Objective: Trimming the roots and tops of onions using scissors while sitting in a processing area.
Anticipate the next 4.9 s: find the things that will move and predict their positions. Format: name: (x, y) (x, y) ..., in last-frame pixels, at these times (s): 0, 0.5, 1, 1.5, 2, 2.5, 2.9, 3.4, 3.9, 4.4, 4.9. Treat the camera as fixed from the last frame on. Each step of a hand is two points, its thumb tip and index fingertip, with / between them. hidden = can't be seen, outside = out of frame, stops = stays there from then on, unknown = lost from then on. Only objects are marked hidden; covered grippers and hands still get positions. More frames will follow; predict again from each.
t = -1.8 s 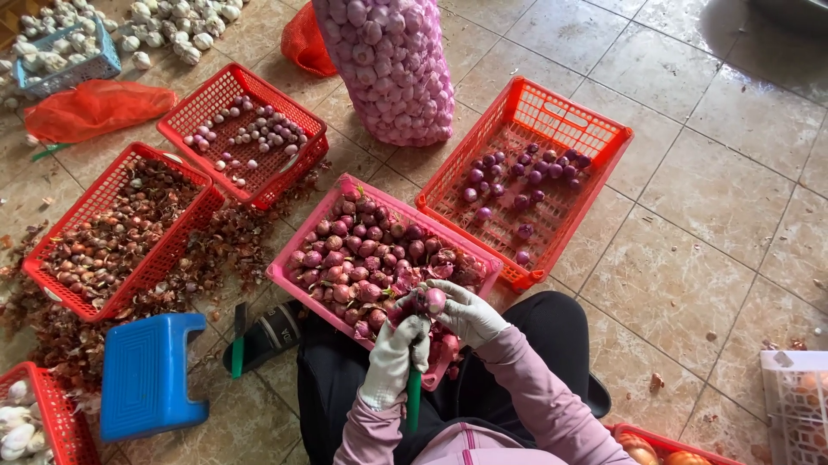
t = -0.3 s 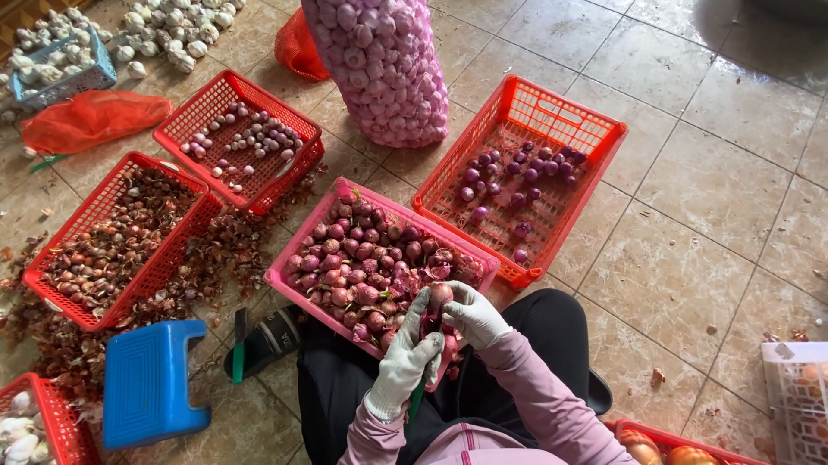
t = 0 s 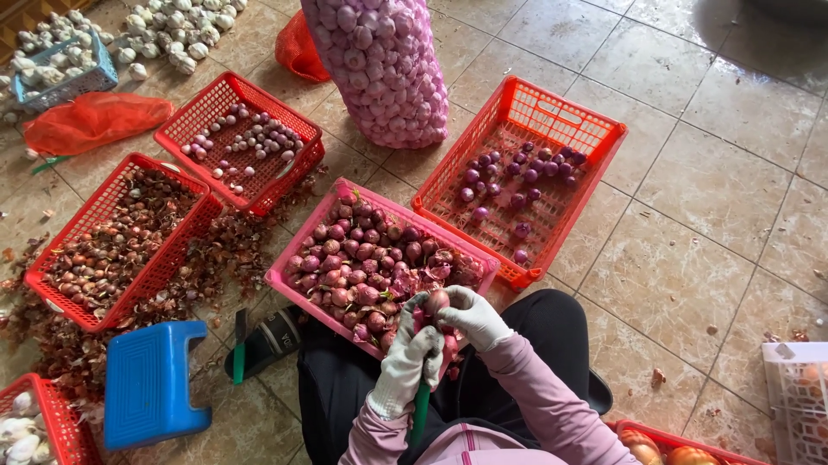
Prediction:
left hand: (432, 328)/(431, 297) (435, 331)/(429, 302) (421, 328)/(424, 303) (429, 333)/(427, 294) (415, 322)/(418, 291) (419, 326)/(433, 327) (422, 325)/(425, 292) (418, 320)/(423, 312) (413, 316)/(417, 312) (421, 327)/(419, 293) (421, 331)/(417, 290)
right hand: (438, 314)/(436, 295) (440, 313)/(441, 294) (444, 314)/(433, 288) (447, 311)/(441, 285) (450, 312)/(444, 285) (454, 309)/(445, 286) (452, 312)/(438, 285) stops

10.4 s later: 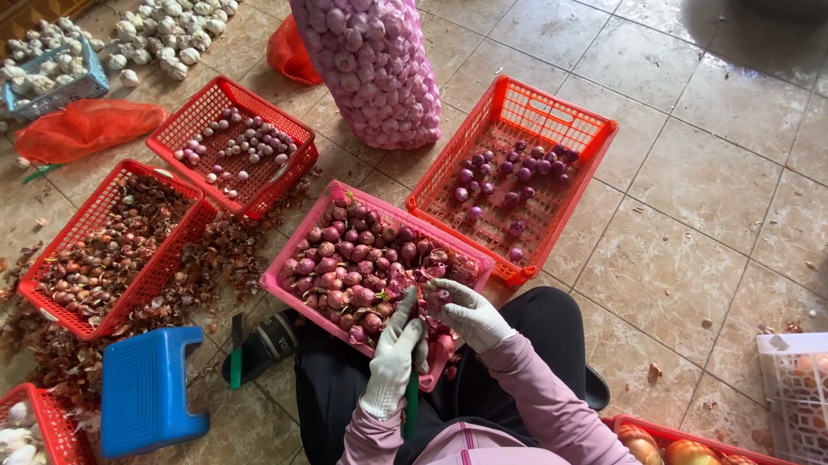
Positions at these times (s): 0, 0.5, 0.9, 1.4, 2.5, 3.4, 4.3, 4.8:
green-handled knife: (414, 369) (416, 375) (413, 371) (413, 372) (423, 378) (389, 365) (406, 367) (412, 365)
small red onion: hidden hidden hidden hidden hidden hidden (418, 303) (432, 295)
left hand: (418, 323)/(414, 288) (431, 335)/(424, 294) (423, 330)/(418, 290) (424, 331)/(412, 290) (437, 327)/(433, 294) (380, 318)/(386, 299) (407, 313)/(402, 295) (429, 329)/(417, 290)
right hand: (445, 310)/(434, 283) (443, 310)/(433, 285) (446, 310)/(432, 284) (449, 306)/(435, 283) (449, 308)/(441, 283) (404, 253)/(397, 250) (418, 315)/(413, 289) (431, 303)/(432, 287)

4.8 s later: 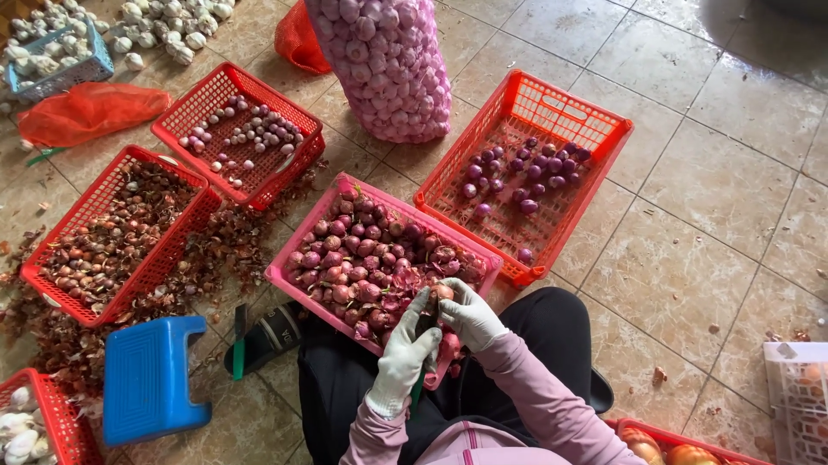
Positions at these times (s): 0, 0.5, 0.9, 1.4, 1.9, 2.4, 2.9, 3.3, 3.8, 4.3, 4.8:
left hand: (439, 330)/(427, 290) (440, 319)/(432, 295) (445, 329)/(437, 295) (428, 320)/(418, 284) (425, 316)/(420, 286) (428, 319)/(419, 285) (426, 319)/(425, 287) (436, 328)/(436, 292) (418, 315)/(407, 284) (410, 320)/(404, 294) (415, 321)/(395, 286)
right hand: (440, 304)/(441, 286) (443, 306)/(445, 290) (451, 305)/(438, 283) (454, 309)/(440, 281) (456, 309)/(441, 282) (452, 309)/(442, 284) (453, 308)/(443, 285) (450, 313)/(442, 280) (467, 295)/(458, 265) (441, 255)/(424, 245) (418, 278)/(416, 269)

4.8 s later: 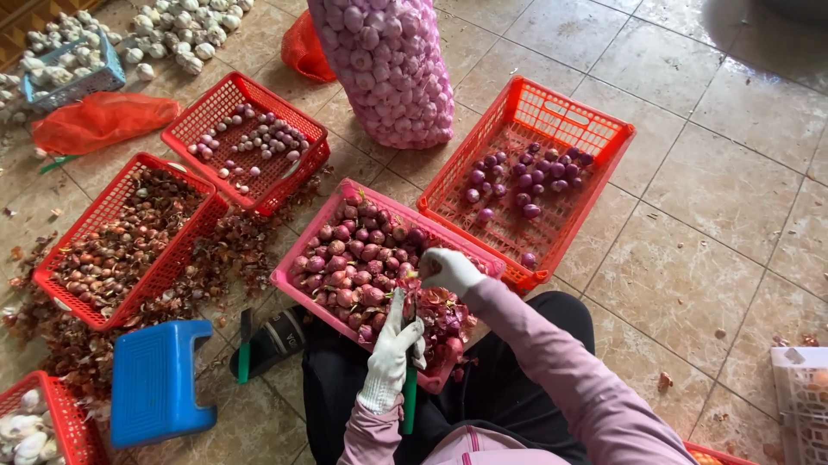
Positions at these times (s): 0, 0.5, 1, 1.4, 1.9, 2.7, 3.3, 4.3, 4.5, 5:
green-handled knife: (410, 364) (419, 368) (427, 365) (428, 360) (420, 363) (427, 359) (434, 366) (436, 367) (434, 368) (423, 363)
small red onion: (411, 280) (426, 303) (442, 296) (444, 300) (439, 301) (447, 303) (454, 303) (448, 301) (448, 305) (447, 312)
left hand: (420, 324)/(400, 289) (419, 314)/(423, 309) (446, 330)/(435, 292) (438, 320)/(438, 303) (427, 317)/(419, 285) (443, 328)/(436, 299) (447, 331)/(442, 295) (440, 323)/(435, 292) (438, 322)/(435, 292) (421, 310)/(412, 287)
right hand: (424, 281)/(421, 272) (428, 315)/(424, 290) (446, 305)/(444, 286) (446, 311)/(441, 289) (452, 306)/(439, 286) (450, 307)/(452, 294) (452, 307)/(453, 291) (456, 308)/(451, 289) (459, 309)/(449, 289) (453, 317)/(445, 296)

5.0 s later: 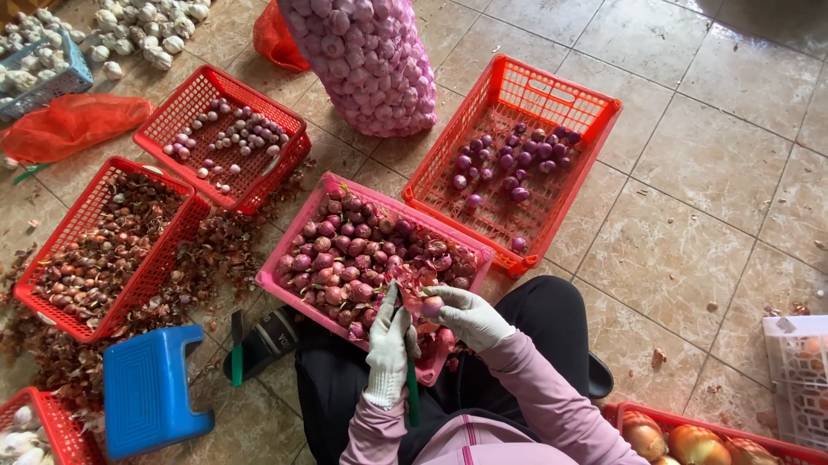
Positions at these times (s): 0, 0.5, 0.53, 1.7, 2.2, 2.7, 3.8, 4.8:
green-handled knife: (410, 359) (411, 361) (412, 364) (407, 367) (406, 376) (397, 357) (406, 375) (420, 366)
small red onion: (432, 306) (436, 303) (436, 303) (471, 256) hidden hidden hidden hidden
small red onion: hidden hidden hidden hidden hidden (402, 282) (435, 304) (433, 305)
left hand: (404, 307)/(395, 283) (416, 324)/(413, 291) (417, 324)/(414, 292) (407, 319)/(394, 291) (405, 326)/(390, 295) (404, 318)/(387, 285) (419, 333)/(404, 287) (423, 314)/(421, 300)
right hand: (438, 311)/(429, 290) (441, 311)/(434, 288) (441, 310)/(433, 289) (472, 271)/(466, 247) (405, 233)/(392, 218) (403, 297)/(397, 265) (439, 307)/(426, 288) (431, 318)/(431, 293)

